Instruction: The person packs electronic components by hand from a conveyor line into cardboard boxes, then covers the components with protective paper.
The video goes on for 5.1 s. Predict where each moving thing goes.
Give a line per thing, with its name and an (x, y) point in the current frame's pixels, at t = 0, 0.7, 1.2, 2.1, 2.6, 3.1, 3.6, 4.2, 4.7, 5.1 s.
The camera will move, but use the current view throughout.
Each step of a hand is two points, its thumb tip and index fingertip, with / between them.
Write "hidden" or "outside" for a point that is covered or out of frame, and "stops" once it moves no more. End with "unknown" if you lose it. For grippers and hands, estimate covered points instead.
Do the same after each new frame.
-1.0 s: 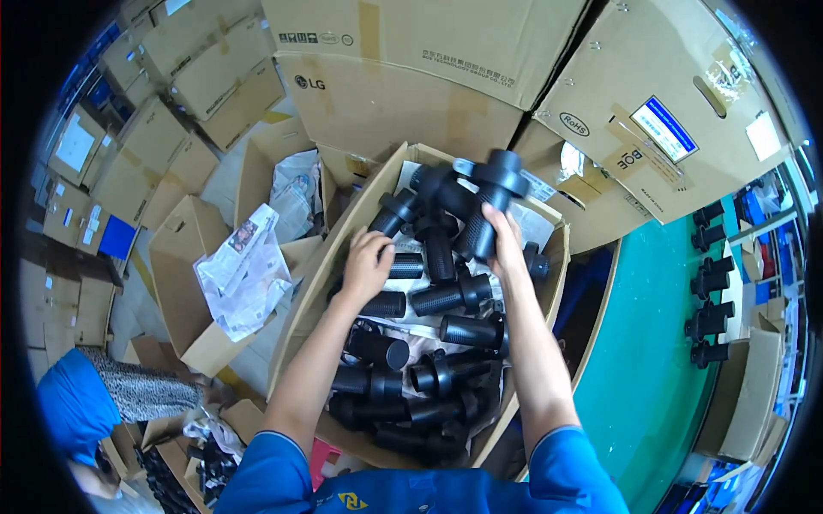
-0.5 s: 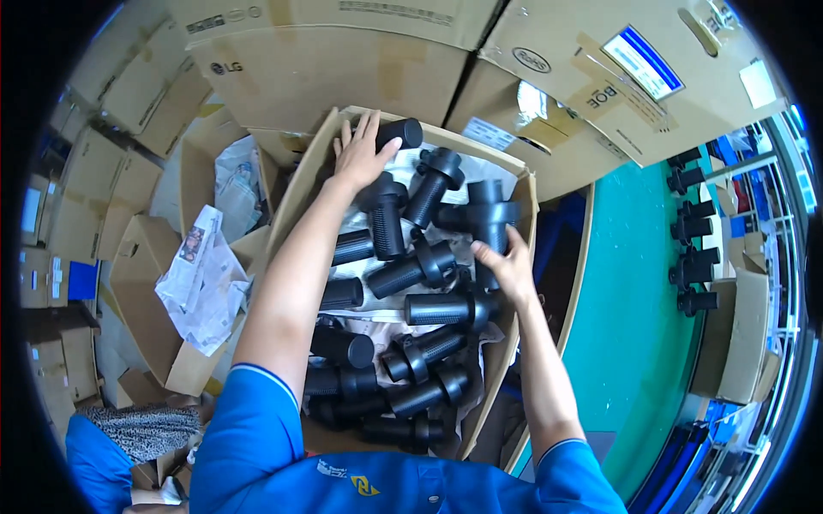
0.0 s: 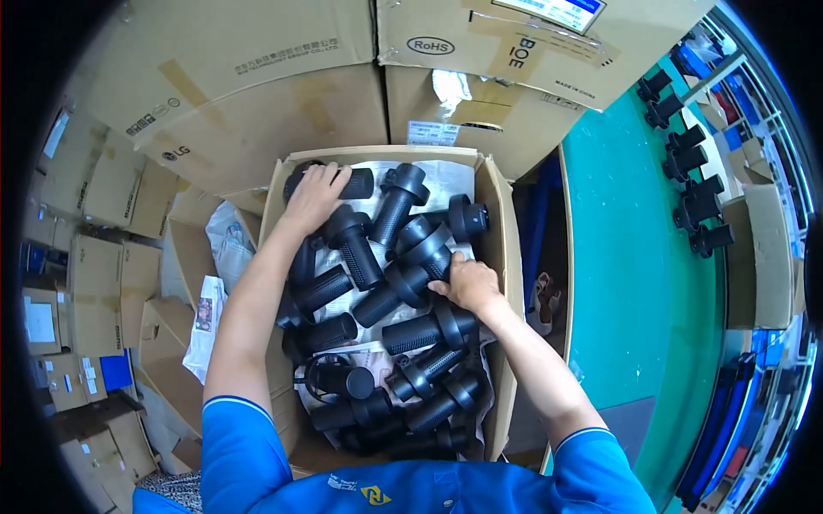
black flanged plastic tube: (697, 212) (697, 212) (692, 217) (464, 291) (349, 325) (348, 310) stops
black flanged plastic tube: hidden hidden hidden (687, 347) (687, 347) (689, 318) (653, 275) (387, 300) hidden hidden
left hand: (338, 207)/(349, 174) (394, 220)/(391, 201) (362, 239)/(357, 227) (324, 335)/(303, 312) (354, 329)/(321, 298) (361, 318)/(323, 284) (392, 348)/(366, 317) (357, 326)/(331, 308) (299, 269)/(281, 253) (308, 277)/(291, 261)
right hand: (430, 287)/(455, 253) (686, 241)/(704, 233) (695, 214)/(707, 198) (506, 302)/(515, 270) (542, 353)/(556, 336) (664, 324)/(678, 286) (643, 290)/(649, 256) (380, 300)/(360, 280) (700, 226)/(727, 217) (705, 202)/(714, 193)

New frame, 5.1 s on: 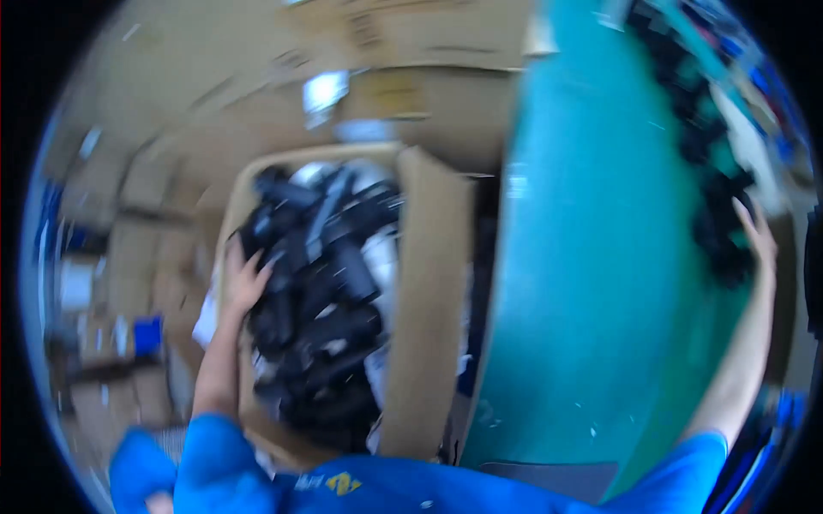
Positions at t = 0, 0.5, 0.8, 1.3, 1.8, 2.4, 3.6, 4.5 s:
black flanged plastic tube: (730, 257) (722, 281) (499, 326) (282, 239) (283, 212) stops
black flanged plastic tube: (718, 225) (727, 231) (500, 241) (318, 266) hidden hidden hidden hidden
black flanged plastic tube: hidden (726, 219) (726, 219) (726, 219) (726, 219) (726, 219) (705, 185) (308, 404)
left hand: (266, 268)/(257, 254) (269, 264)/(261, 253) (260, 284)/(250, 270) (249, 395)/(242, 383) (243, 387)/(232, 366) (265, 372)/(260, 357) (253, 419)/(236, 401) (294, 448)/(277, 423)
right hand: (735, 214)/(750, 204) (743, 249)/(767, 243) (601, 254)/(628, 226) (371, 301)/(372, 287) (282, 429)/(292, 412) (561, 413)/(575, 400) (706, 190)/(722, 155) (335, 427)/(368, 399)

